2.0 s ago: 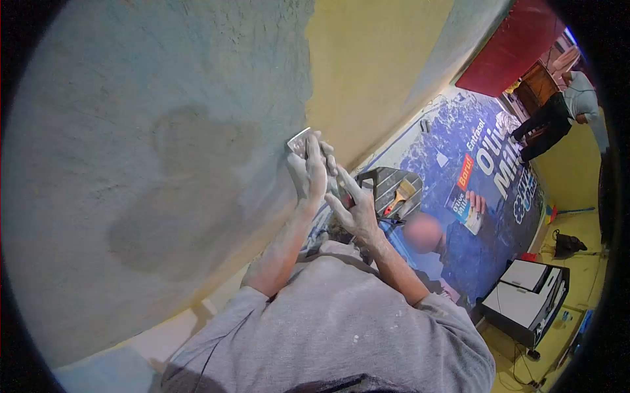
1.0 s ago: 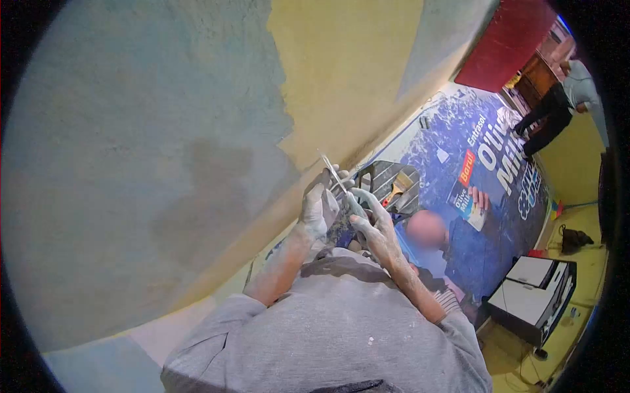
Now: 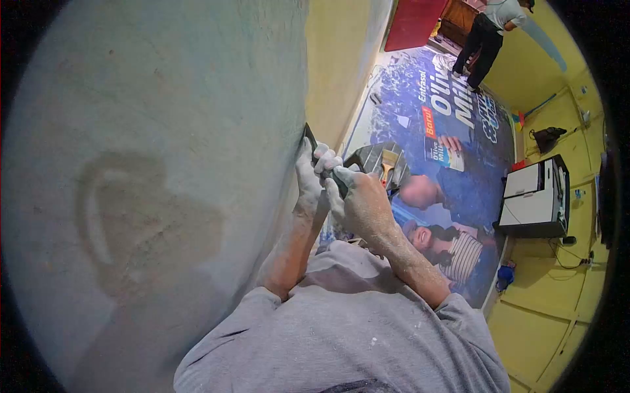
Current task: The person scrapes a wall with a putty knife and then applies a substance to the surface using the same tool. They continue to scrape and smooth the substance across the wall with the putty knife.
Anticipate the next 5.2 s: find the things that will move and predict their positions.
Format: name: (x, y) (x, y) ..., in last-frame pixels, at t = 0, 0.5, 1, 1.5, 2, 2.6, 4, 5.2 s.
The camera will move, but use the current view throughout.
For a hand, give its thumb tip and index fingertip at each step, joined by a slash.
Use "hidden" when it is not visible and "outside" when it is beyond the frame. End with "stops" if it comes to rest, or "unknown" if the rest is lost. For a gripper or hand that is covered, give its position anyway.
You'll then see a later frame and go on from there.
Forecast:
left hand: (303, 136)/(314, 155) (303, 129)/(314, 153) (309, 128)/(313, 152) (303, 119)/(310, 147) (311, 115)/(307, 150) (319, 113)/(308, 144) (311, 153)/(314, 140) (315, 149)/(317, 136)
right hand: (332, 185)/(338, 186) (337, 180)/(339, 177) (339, 178)/(338, 175) (339, 180)/(345, 178) (338, 184)/(346, 183) (343, 182)/(350, 180) (335, 174)/(346, 179) (339, 151)/(349, 157)

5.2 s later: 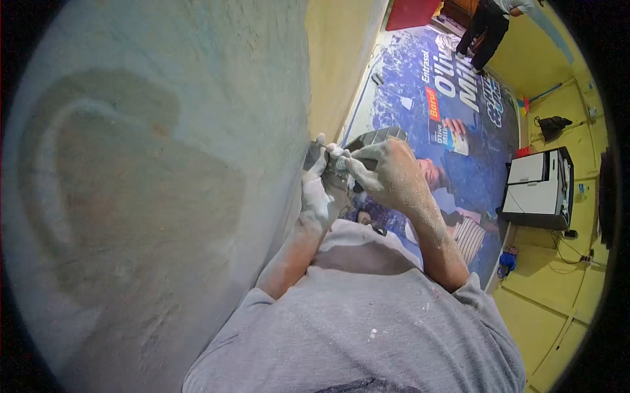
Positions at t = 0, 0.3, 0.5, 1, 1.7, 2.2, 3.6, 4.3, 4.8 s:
metal putty knife: (336, 160) (339, 159) (335, 165) (337, 155) (357, 180) (321, 174) (328, 147) (334, 155) (336, 155)
left hand: (321, 151)/(323, 135) (322, 145)/(327, 133) (319, 149)/(325, 133) (317, 142)/(321, 121) (336, 154)/(352, 144) (324, 149)/(318, 128) (327, 120)/(331, 113) (332, 128)/(335, 120) (332, 126)/(335, 119)
right hand: (350, 162)/(360, 164) (351, 155)/(363, 162) (355, 180)/(365, 184) (352, 165)/(363, 172) (366, 210)/(370, 196) (334, 205)/(334, 174) (351, 176)/(346, 157) (354, 174)/(349, 159) (355, 170)/(350, 157)

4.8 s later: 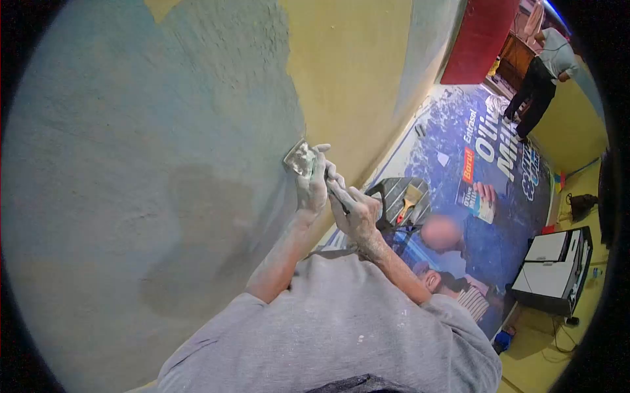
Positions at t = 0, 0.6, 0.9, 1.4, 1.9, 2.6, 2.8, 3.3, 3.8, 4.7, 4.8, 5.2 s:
metal putty knife: (321, 178) (322, 174) (322, 178) (342, 194) (410, 207) (313, 140) (316, 139) (323, 137) (324, 136) (328, 133) (324, 125) (329, 136)
left hand: (322, 152)/(328, 148) (321, 147)/(330, 143) (321, 150)/(330, 147) (306, 162)/(321, 156) (337, 175)/(348, 177) (294, 110)/(306, 106) (298, 107)/(305, 107) (300, 105)/(309, 106) (299, 100)/(309, 103) (304, 100)/(315, 103) (302, 91)/(313, 94) (304, 105)/(315, 107)
right hand: (337, 196)/(333, 183) (336, 195)/(333, 180) (337, 197)/(334, 180) (359, 217)/(357, 191) (418, 224)/(420, 218) (334, 160)/(329, 162) (337, 156)/(330, 161) (342, 155)/(337, 145) (342, 152)/(335, 142) (347, 148)/(341, 139) stops

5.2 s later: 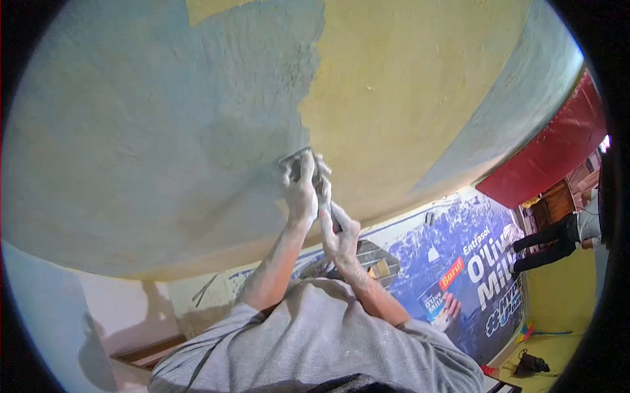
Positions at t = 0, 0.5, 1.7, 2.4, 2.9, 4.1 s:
metal putty knife: (315, 188) (317, 185) (320, 178) (318, 169) (319, 152) (312, 192)
left hand: (307, 151)/(318, 157) (307, 151)/(316, 158) (311, 143)/(322, 150) (310, 126)/(320, 132) (305, 110)/(319, 118) (299, 150)/(311, 157)
right hand: (324, 210)/(327, 198) (324, 209)/(326, 196) (330, 201)/(331, 191) (332, 194)/(332, 188) (331, 187)/(332, 176) (321, 217)/(318, 201)

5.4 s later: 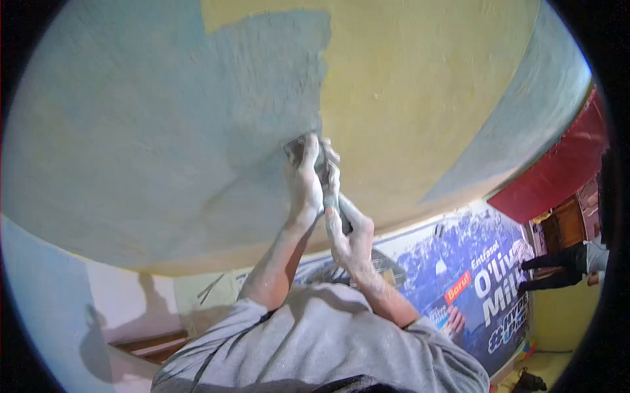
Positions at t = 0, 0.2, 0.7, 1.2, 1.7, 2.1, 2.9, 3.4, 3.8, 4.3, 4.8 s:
metal putty knife: (322, 178) (322, 175) (326, 147) (328, 111) (338, 115) (344, 94) (315, 206) (311, 206) (310, 190) (314, 201) (315, 203)
left hand: (311, 136)/(326, 146) (311, 137)/(325, 145) (316, 104)/(329, 116) (317, 59)/(332, 73) (323, 57)/(337, 70) (325, 20)/(347, 37) (308, 177)/(316, 179) (308, 176)/(315, 178) (307, 158)/(317, 163) (314, 164)/(322, 170) (314, 170)/(323, 175)
right hand: (332, 210)/(333, 191) (333, 207)/(334, 188) (335, 187)/(335, 169) (340, 154)/(338, 140) (352, 150)/(341, 152) (360, 143)/(346, 136) (322, 229)/(324, 215) (318, 228)/(322, 215) (314, 211)/(314, 207) (316, 221)/(320, 212) (319, 222)/(325, 211)

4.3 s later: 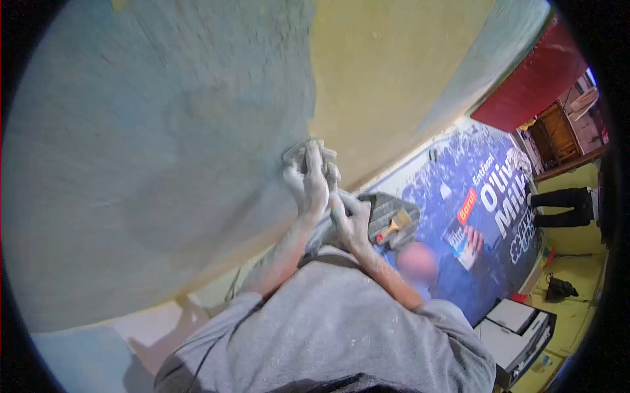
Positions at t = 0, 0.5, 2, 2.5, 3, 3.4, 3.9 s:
right hand: (332, 199)/(331, 186) (335, 197)/(335, 183) (342, 190)/(342, 178) (344, 189)/(344, 176) (345, 192)/(346, 178) (347, 189)/(347, 173) (347, 192)/(347, 180)

